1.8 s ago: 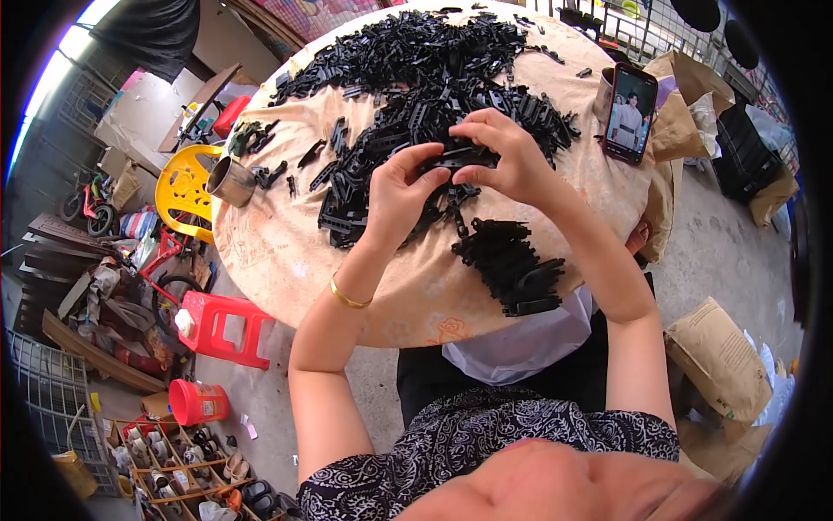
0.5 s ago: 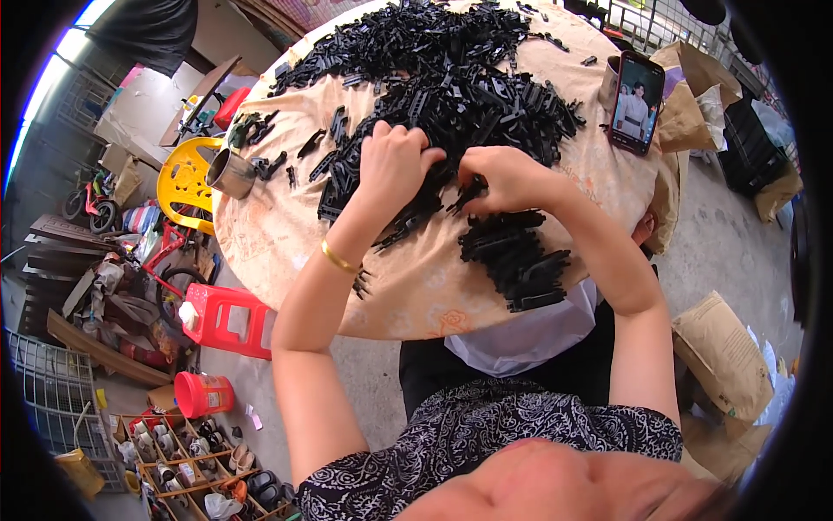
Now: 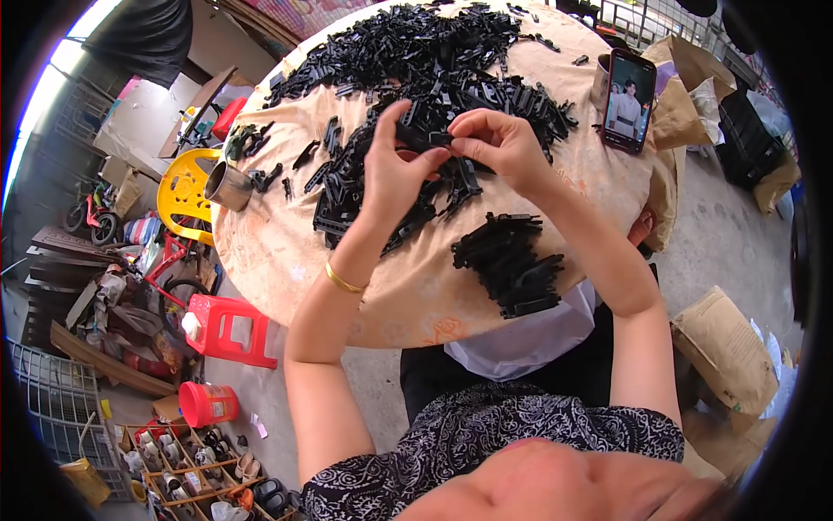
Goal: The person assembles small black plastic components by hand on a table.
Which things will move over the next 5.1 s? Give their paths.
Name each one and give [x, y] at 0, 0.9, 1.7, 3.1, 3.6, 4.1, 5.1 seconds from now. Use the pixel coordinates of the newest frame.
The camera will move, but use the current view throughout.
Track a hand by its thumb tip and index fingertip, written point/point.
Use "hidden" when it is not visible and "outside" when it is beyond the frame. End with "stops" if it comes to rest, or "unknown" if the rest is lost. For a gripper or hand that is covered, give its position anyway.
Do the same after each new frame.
black plastic clip: [422, 138] [447, 153] [496, 225] [496, 225] [496, 225] [496, 225] hidden
black plastic clip: hidden hidden hidden [431, 147] [445, 147] [451, 149] [471, 242]
left hand: [446, 149]/[410, 108] [439, 165]/[435, 142] [468, 189]/[480, 179] [424, 131]/[430, 134] [434, 153]/[431, 136] [440, 158]/[435, 141] [459, 238]/[459, 228]
right hand: [456, 140]/[452, 132] [456, 170]/[450, 142] [482, 125]/[468, 105] [452, 152]/[436, 132] [449, 162]/[445, 132] [458, 161]/[455, 140] [464, 192]/[447, 189]

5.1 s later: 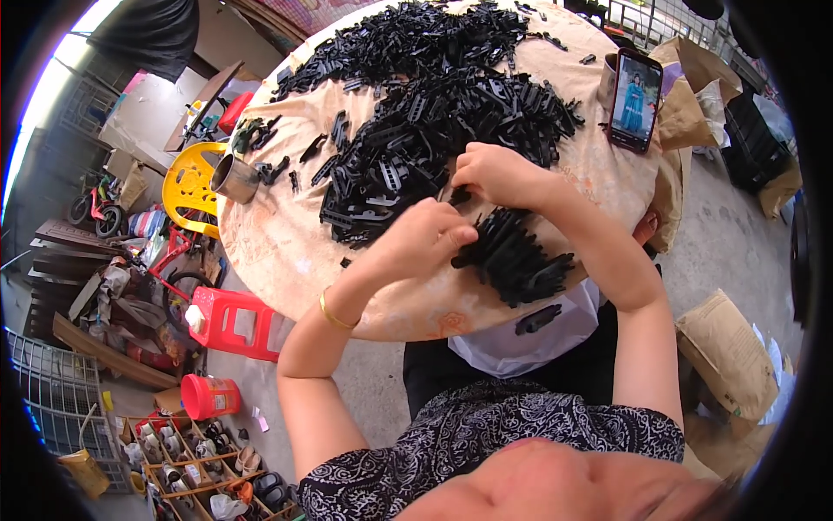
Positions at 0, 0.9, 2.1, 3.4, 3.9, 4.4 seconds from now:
black plastic clip: [479, 238] [497, 227] [497, 227] hidden hidden hidden
black plastic clip: hidden hidden [458, 148] [487, 235] stops
black plastic clip: hidden hidden hidden [445, 138] [445, 143] [456, 152]
left hand: [467, 234]/[467, 224] [422, 140]/[409, 137] [450, 159]/[443, 142] [438, 141]/[444, 129] [425, 157]/[438, 129] [444, 159]/[441, 131]
right hand: [472, 189]/[456, 186] [469, 140]/[469, 129] [465, 162]/[462, 135] [466, 133]/[461, 121] [463, 149]/[460, 134] [456, 164]/[453, 133]

